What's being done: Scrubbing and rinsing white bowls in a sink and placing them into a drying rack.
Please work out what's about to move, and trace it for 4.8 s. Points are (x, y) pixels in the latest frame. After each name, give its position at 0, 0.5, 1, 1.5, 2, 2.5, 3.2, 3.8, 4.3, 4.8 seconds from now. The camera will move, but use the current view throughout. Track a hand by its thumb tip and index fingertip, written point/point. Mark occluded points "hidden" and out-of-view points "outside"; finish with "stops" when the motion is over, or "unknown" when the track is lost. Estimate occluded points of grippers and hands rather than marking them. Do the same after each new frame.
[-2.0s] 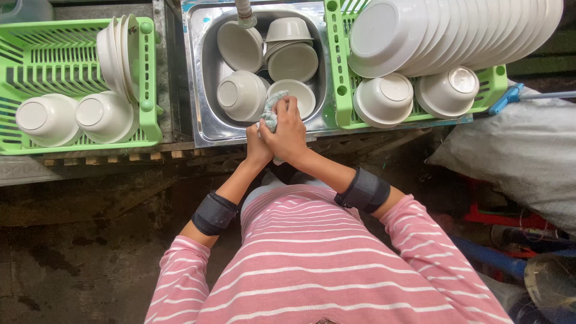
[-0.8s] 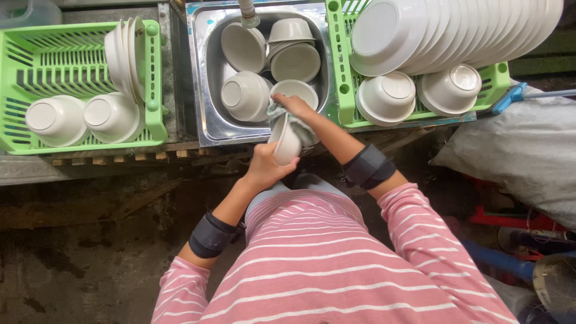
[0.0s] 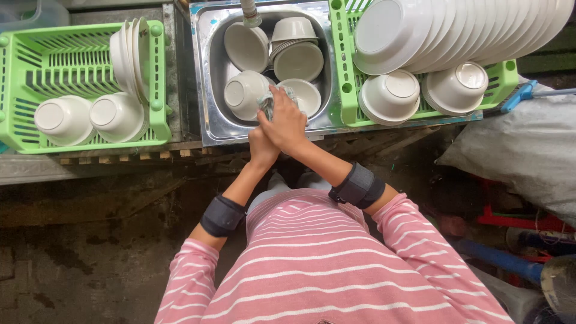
white bowl with small flower print: (283, 131) (286, 137) (283, 135) (288, 129) (286, 132) (284, 128) (266, 127) (251, 116) (254, 119) (257, 120)
green and white dishcloth: (275, 103) (280, 122) (278, 118) (294, 100) (284, 116) (286, 111) (285, 100) (259, 119) (265, 122) (279, 118)
left hand: (285, 127)/(279, 123) (292, 139)/(282, 128) (289, 149)/(280, 134) (292, 152)/(278, 139) (296, 142)/(285, 135) (289, 134)/(286, 128) (249, 114)/(260, 115) (230, 107)/(245, 99) (235, 109)/(249, 104) (236, 110)/(249, 106)
right hand: (259, 111)/(273, 86) (269, 97)/(286, 92) (269, 100)/(283, 100) (294, 96)/(292, 98) (277, 101)/(288, 93) (283, 91)/(290, 100) (285, 97)/(287, 98) (277, 134)/(265, 104) (283, 134)/(270, 106) (294, 121)/(282, 99)

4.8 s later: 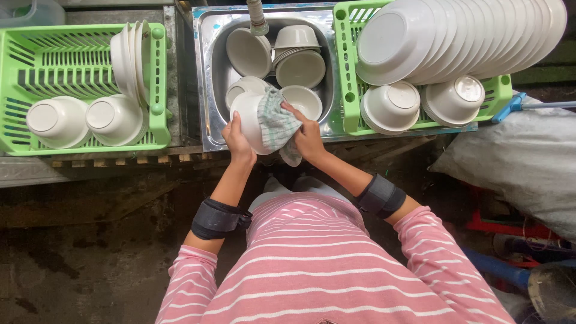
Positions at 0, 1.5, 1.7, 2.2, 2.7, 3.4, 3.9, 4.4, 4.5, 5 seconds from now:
white bowl with small flower print: (255, 123) (271, 135) (281, 137) (254, 112) (251, 96) (280, 125) (262, 136) (288, 144) (285, 148) (281, 137)
green and white dishcloth: (278, 122) (258, 110) (283, 114) (259, 103) (270, 114) (294, 107) (294, 118) (279, 123) (267, 132) (288, 142)
left hand: (234, 113)/(248, 110) (245, 127)/(258, 113) (257, 138)/(279, 131) (215, 102)/(230, 92) (228, 96)/(247, 84) (246, 124)/(256, 125) (239, 141)/(248, 120) (262, 144)/(271, 117) (264, 145)/(271, 124) (265, 147)/(265, 115)
right hand: (293, 125)/(281, 103) (245, 120)/(262, 83) (271, 86)/(282, 104) (245, 127)/(248, 100) (280, 132)/(265, 117) (296, 105)/(289, 97) (304, 126)/(293, 103) (274, 152)/(256, 103) (275, 142)/(258, 106) (283, 130)/(293, 124)

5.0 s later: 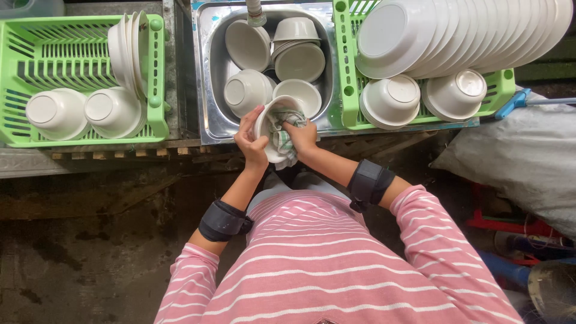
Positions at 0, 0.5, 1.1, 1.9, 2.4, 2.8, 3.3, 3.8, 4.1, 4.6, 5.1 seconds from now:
white bowl with small flower print: (278, 130) (287, 152) (289, 128) (289, 132) (290, 119) (292, 135) (296, 131) (294, 138) (290, 135) (290, 141) (288, 146)
green and white dishcloth: (286, 135) (284, 133) (290, 114) (286, 113) (284, 104) (278, 148) (282, 126) (313, 126) (276, 135) (310, 133) (275, 157)
left hand: (262, 140)/(262, 107) (272, 146)/(280, 123) (278, 148)/(271, 106) (271, 146)/(272, 113) (265, 115)/(266, 102) (255, 113)/(278, 111) (263, 119)/(277, 116) (276, 121)/(283, 114) (257, 120)/(280, 123) (268, 122)/(279, 120) (257, 123)/(278, 132)
right hand: (281, 123)/(291, 117) (291, 133)/(294, 120) (286, 114)/(296, 104) (286, 117)/(300, 98) (290, 126)/(298, 96) (287, 162)/(270, 147) (278, 136)/(279, 123) (297, 144)/(295, 135) (277, 145)/(273, 132) (294, 146)/(292, 142) (287, 162)/(272, 157)

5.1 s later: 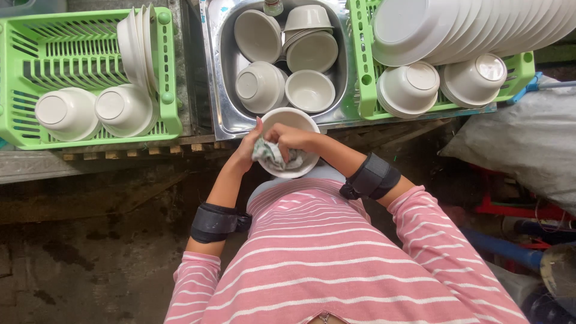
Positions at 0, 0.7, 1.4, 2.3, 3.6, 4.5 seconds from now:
white bowl with small flower print: (287, 142) (238, 150) (228, 173) (193, 271) (75, 137) (89, 92)
green and white dishcloth: (274, 153) (262, 107) (241, 110) (221, 108) stops
left hand: (255, 119)/(277, 128) (207, 151)/(225, 145) (194, 186)/(210, 169) (178, 293)/(178, 272) (74, 159)/(90, 155) (118, 126)/(93, 97)
right hand: (287, 158)/(271, 153) (274, 118)/(272, 109) (250, 121)/(245, 107) (204, 240)/(188, 231) (91, 120)/(89, 120) (123, 119)/(99, 95)

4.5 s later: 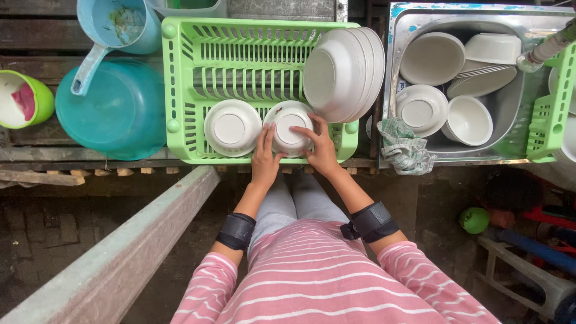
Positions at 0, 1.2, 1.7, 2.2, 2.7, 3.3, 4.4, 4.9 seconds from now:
white bowl with small flower print: (290, 128) (320, 121) stops
green and white dishcloth: (405, 148) (405, 148) (405, 148) (405, 148) (405, 148) (405, 148) (404, 130) (533, 136)
white bowl: (468, 121) (468, 121) (468, 121) (468, 121) (468, 121) (454, 100) (441, 127) (455, 136)
left hand: (284, 154)/(272, 124) (301, 161)/(287, 130) (402, 224)/(404, 194) (447, 190)/(450, 170) (454, 119)/(462, 108) (481, 123)/(476, 118) (415, 137)/(404, 123) (512, 160)/(531, 132)
right hand: (304, 152)/(292, 129) (344, 177)/(343, 155) (466, 246)/(473, 231) (491, 209)/(494, 195) (508, 151)/(509, 136) (499, 117)/(503, 99) (501, 134)/(489, 116) (545, 128)/(511, 116)

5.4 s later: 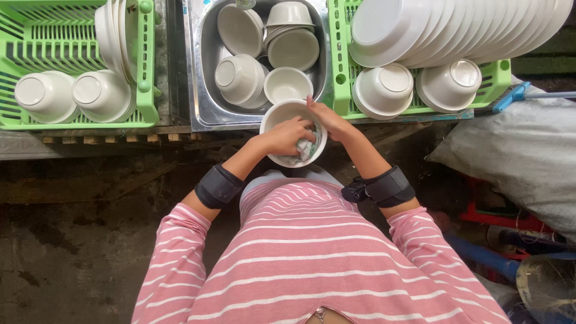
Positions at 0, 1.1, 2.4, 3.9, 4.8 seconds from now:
green and white dishcloth: (304, 148) (293, 120) (282, 95) (286, 109) (283, 105)
white bowl: (293, 133) (293, 117) (287, 118) stops
left hand: (299, 154)/(316, 142) (283, 135)/(296, 121) (287, 112)/(299, 93) (303, 129)/(300, 99) (297, 123)/(293, 97)
right hand: (311, 94)/(297, 107) (301, 88)/(295, 88) (304, 89)/(297, 92) (306, 91)/(294, 98) (303, 92)/(297, 94)

